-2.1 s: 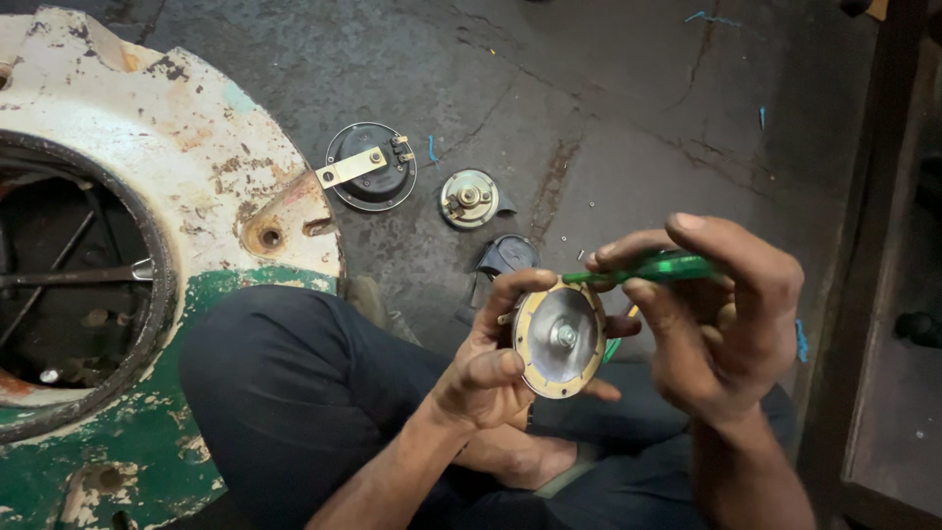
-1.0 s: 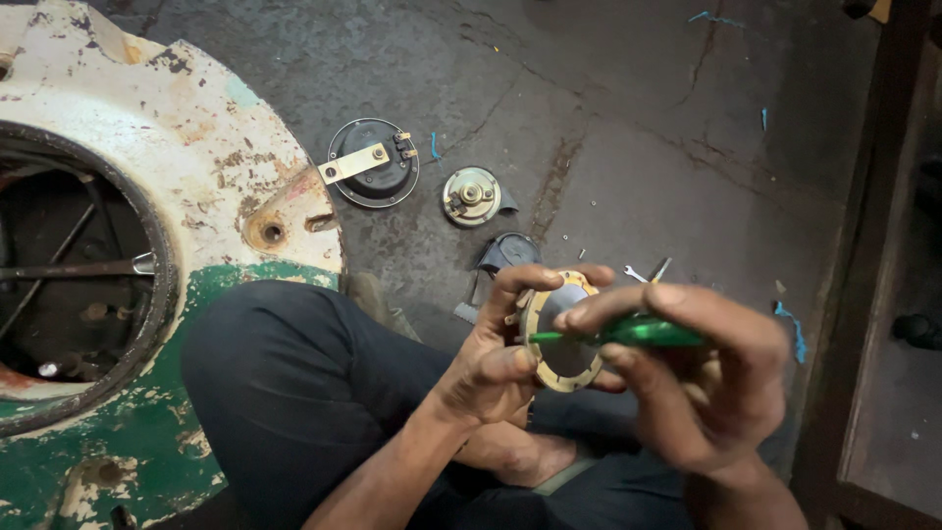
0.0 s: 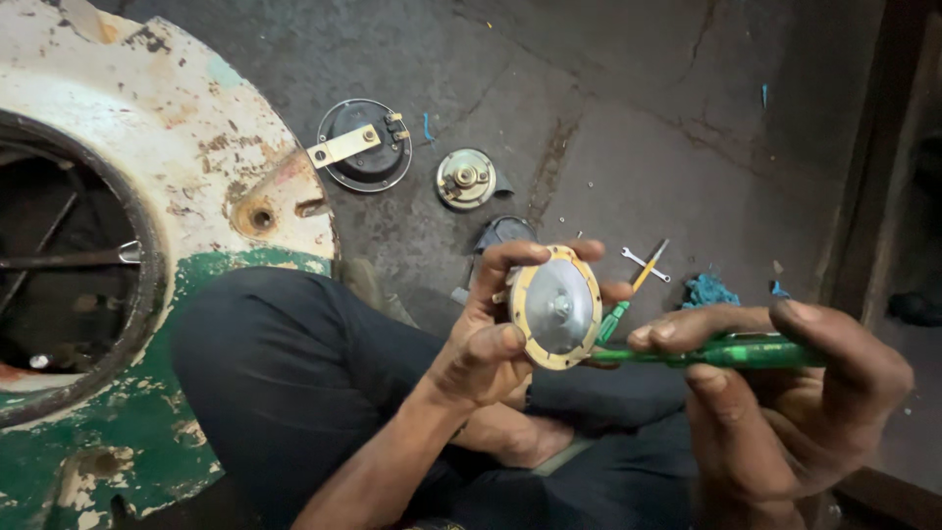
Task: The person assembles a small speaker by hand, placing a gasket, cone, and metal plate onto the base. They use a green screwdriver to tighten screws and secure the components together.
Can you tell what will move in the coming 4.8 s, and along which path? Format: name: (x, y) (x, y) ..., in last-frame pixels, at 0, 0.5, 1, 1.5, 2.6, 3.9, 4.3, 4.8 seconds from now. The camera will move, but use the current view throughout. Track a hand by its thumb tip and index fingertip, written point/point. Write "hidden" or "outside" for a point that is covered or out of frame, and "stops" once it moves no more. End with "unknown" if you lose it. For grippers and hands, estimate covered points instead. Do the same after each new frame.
green screwdriver: (724, 353) (675, 358) (748, 347) (673, 360) (662, 363) (738, 366) (740, 362) (671, 327)
tan ring gasket: (556, 308) (560, 308) (577, 306) (569, 305) (562, 308) (555, 303) (560, 305) (569, 315)
left hand: (517, 337)/(540, 251) (522, 339)/(543, 251) (518, 335)/(542, 248) (533, 333)/(546, 234) (517, 344)/(544, 233) (516, 328)/(534, 243) (524, 341)/(537, 247) (529, 347)/(553, 264)
right hand: (705, 367)/(787, 305) (658, 362)/(711, 308) (740, 352)/(812, 296) (660, 367)/(711, 310) (648, 369)/(696, 312) (724, 371)/(801, 317) (723, 364)/(807, 316) (661, 327)/(735, 265)

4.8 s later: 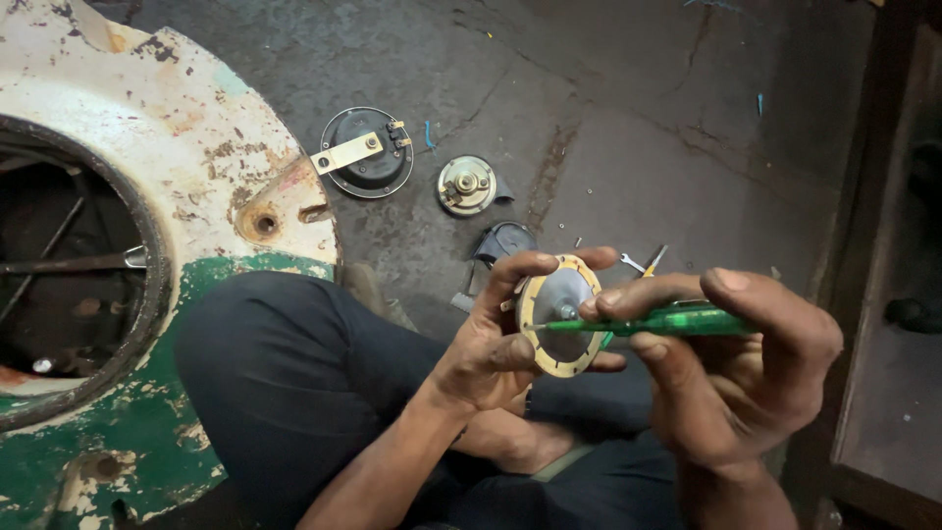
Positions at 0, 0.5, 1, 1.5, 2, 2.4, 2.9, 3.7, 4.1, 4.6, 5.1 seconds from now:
green screwdriver: (659, 321) (658, 329) (658, 312) (624, 257) (543, 311) (501, 339) stops
tan ring gasket: (564, 315) (565, 316) (565, 316) (501, 291) (422, 245) (485, 248) (510, 259) (532, 292) (510, 291) hidden hidden
silver metal diaphragm plate: (564, 312) (565, 313) (565, 313) (504, 291) (422, 245) (485, 248) (510, 259) (535, 290) (512, 287) (539, 283) hidden
round metal horn base: (520, 305) (521, 307) (523, 308) hidden hidden hidden hidden (503, 287) (487, 293) (514, 291) (519, 295)
black plastic horn housing: (506, 243) (506, 243) (506, 243) (506, 243) (506, 243) (506, 243) (512, 236) (653, 250) (643, 239) (657, 245) (637, 309)
left hand: (525, 347)/(549, 266) (531, 346)/(551, 261) (539, 342)/(560, 268) (453, 323)/(469, 238) (373, 284)/(365, 199) (445, 272)/(436, 192) (476, 289)/(468, 199) (526, 316)/(523, 237) (515, 322)/(507, 237) (534, 322)/(542, 230) (513, 323)/(549, 220)
right hand: (652, 325)/(721, 263) (647, 332)/(711, 267) (644, 316)/(722, 256) (627, 268)/(651, 220) (531, 335)/(510, 293) (521, 309)/(528, 272) (515, 281)/(539, 216) (608, 353)/(631, 208) (568, 358)/(594, 201) (572, 366)/(611, 187) (633, 359)/(606, 317)

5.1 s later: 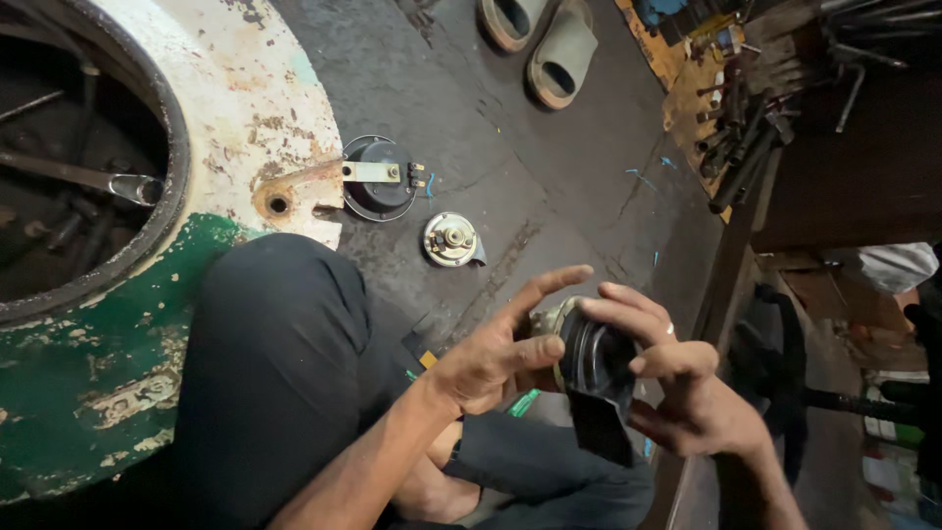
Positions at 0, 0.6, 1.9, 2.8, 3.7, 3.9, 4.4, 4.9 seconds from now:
round metal horn base: (549, 325) (545, 322) (535, 310) (528, 310) (546, 320) (549, 319) stops
black plastic horn housing: (599, 375) (599, 351) (622, 347) (597, 350) (597, 339) stops
left hand: (553, 345)/(583, 275) (569, 356)/(585, 277) (533, 320)/(573, 263) (521, 320)/(567, 261) (557, 335)/(589, 280) stops
right hand: (615, 409)/(640, 359) (673, 388)/(652, 302) (612, 402)/(651, 304) (598, 401)/(624, 312) (596, 390)/(613, 296) (596, 392)/(613, 296) (595, 394)/(614, 298) (581, 388)/(608, 299)

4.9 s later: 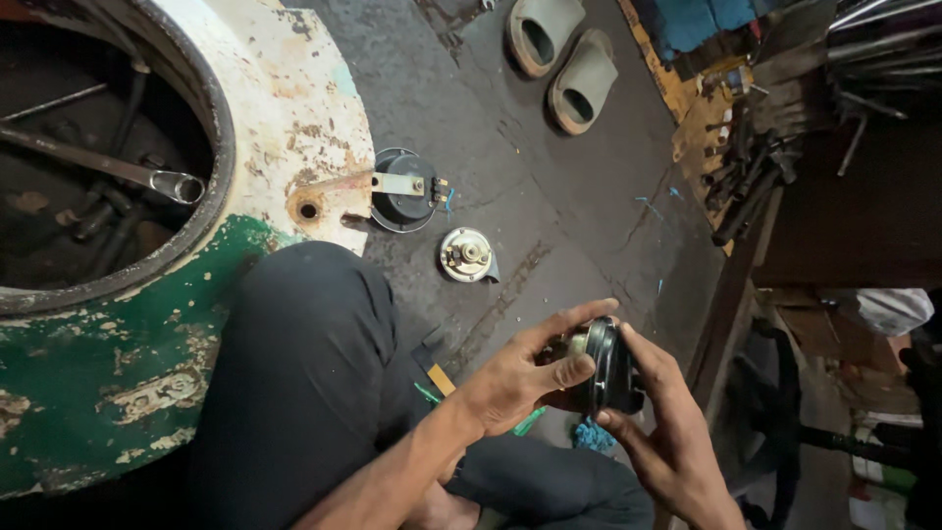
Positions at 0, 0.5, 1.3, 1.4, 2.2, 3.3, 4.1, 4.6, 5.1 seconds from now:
silver metal diaphragm plate: hidden hidden hidden hidden hidden (575, 375) (562, 386) (550, 368) (590, 375)
round metal horn base: (571, 350) (565, 351) (606, 407) (599, 394) (613, 381) (606, 499) hidden hidden outside
black plastic horn housing: (615, 368) (589, 370) (553, 441) (549, 429) (561, 422) (567, 423) (543, 430) (553, 426) (564, 422)
left hand: (583, 361)/(609, 307) (583, 360)/(591, 317) (579, 384)/(592, 372) (562, 363)/(584, 358) (549, 344)/(576, 335) (545, 332)/(576, 312) (528, 342)/(565, 328) (517, 327)/(559, 316) (545, 330)/(578, 303)
right hand: (595, 414)/(625, 327) (554, 393)/(606, 336) (582, 422)/(562, 379) (579, 411)/(567, 368) (598, 397)/(605, 364) (568, 509)/(612, 485) (574, 442)/(606, 426) outside/(901, 465) (588, 396)/(626, 369)

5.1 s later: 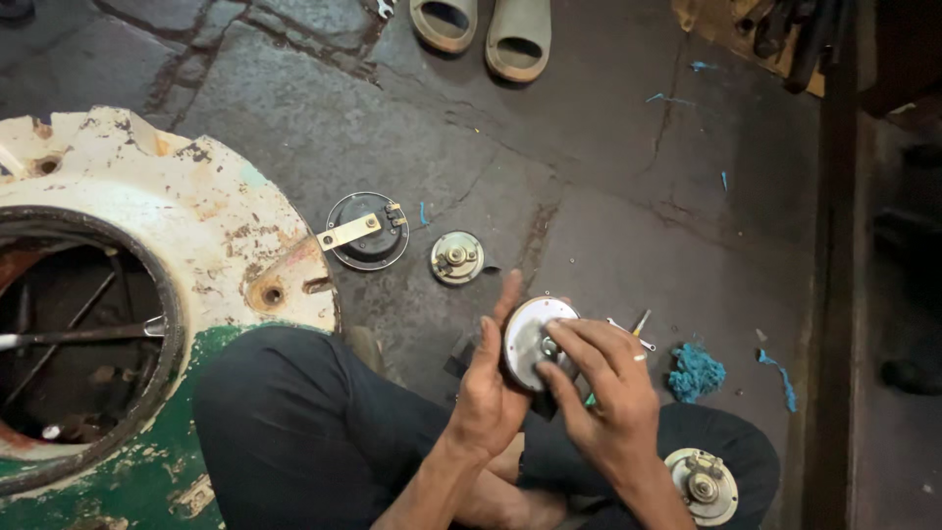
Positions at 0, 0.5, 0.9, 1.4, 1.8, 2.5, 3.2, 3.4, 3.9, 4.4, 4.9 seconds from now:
silver metal diaphragm plate: (542, 343) (550, 340) (553, 334) (550, 336) (554, 335) (551, 339) (567, 348) (571, 352) (733, 344) (743, 399) (697, 378)
black plastic horn housing: (542, 396) (548, 373) (546, 365) (546, 368) (550, 372) (547, 373) (535, 360) (548, 361) (583, 364) stops
left hand: (481, 320)/(519, 276) (508, 354)/(522, 282) (532, 383)/(523, 275) (535, 384)/(524, 277) (531, 383)/(526, 282) (530, 385)/(510, 308) (545, 393)/(528, 309) (548, 385)/(529, 297) (555, 393)/(532, 309) (548, 406)/(537, 317) (550, 400)/(539, 311)
right hand: (543, 365)/(557, 328) (559, 344)/(567, 319) (561, 333)/(569, 313) (556, 336)/(566, 315) (562, 339)/(568, 319) (561, 342)/(569, 321) (584, 345)/(590, 324) (586, 316)/(596, 297) (690, 318)/(665, 302) (866, 399)/(765, 345) (641, 421)/(619, 340)

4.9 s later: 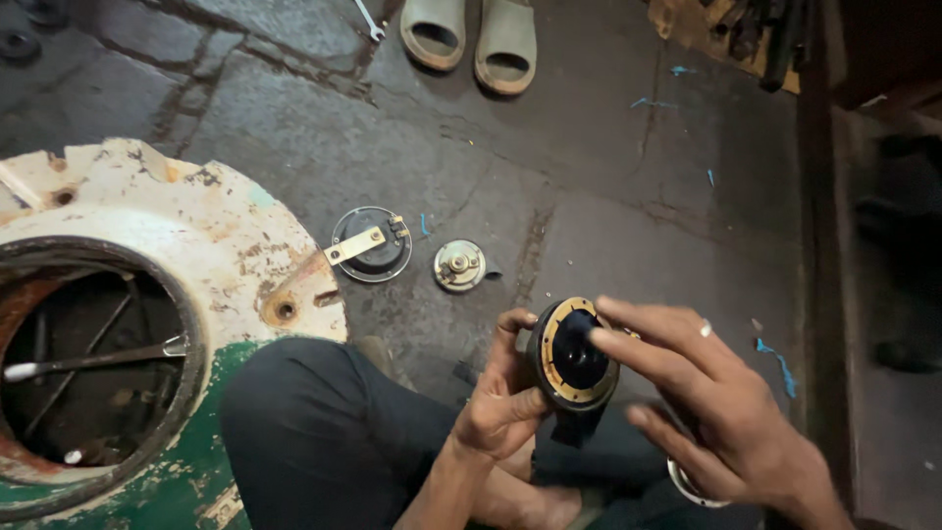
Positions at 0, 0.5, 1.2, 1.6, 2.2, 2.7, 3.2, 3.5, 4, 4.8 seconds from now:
silver metal diaphragm plate: (686, 369) (632, 349) (652, 367) (648, 371) (651, 368) (645, 355) (642, 354) (646, 357) (636, 365) (679, 330)
right hand: (634, 413)/(608, 336) (605, 391)/(562, 349) (618, 422)/(588, 398) (611, 436)/(597, 398) (603, 423)/(600, 396) (600, 413)/(594, 386) (592, 422)/(589, 389) (598, 419)/(588, 387) (594, 425)/(575, 396) (627, 370)/(612, 320)

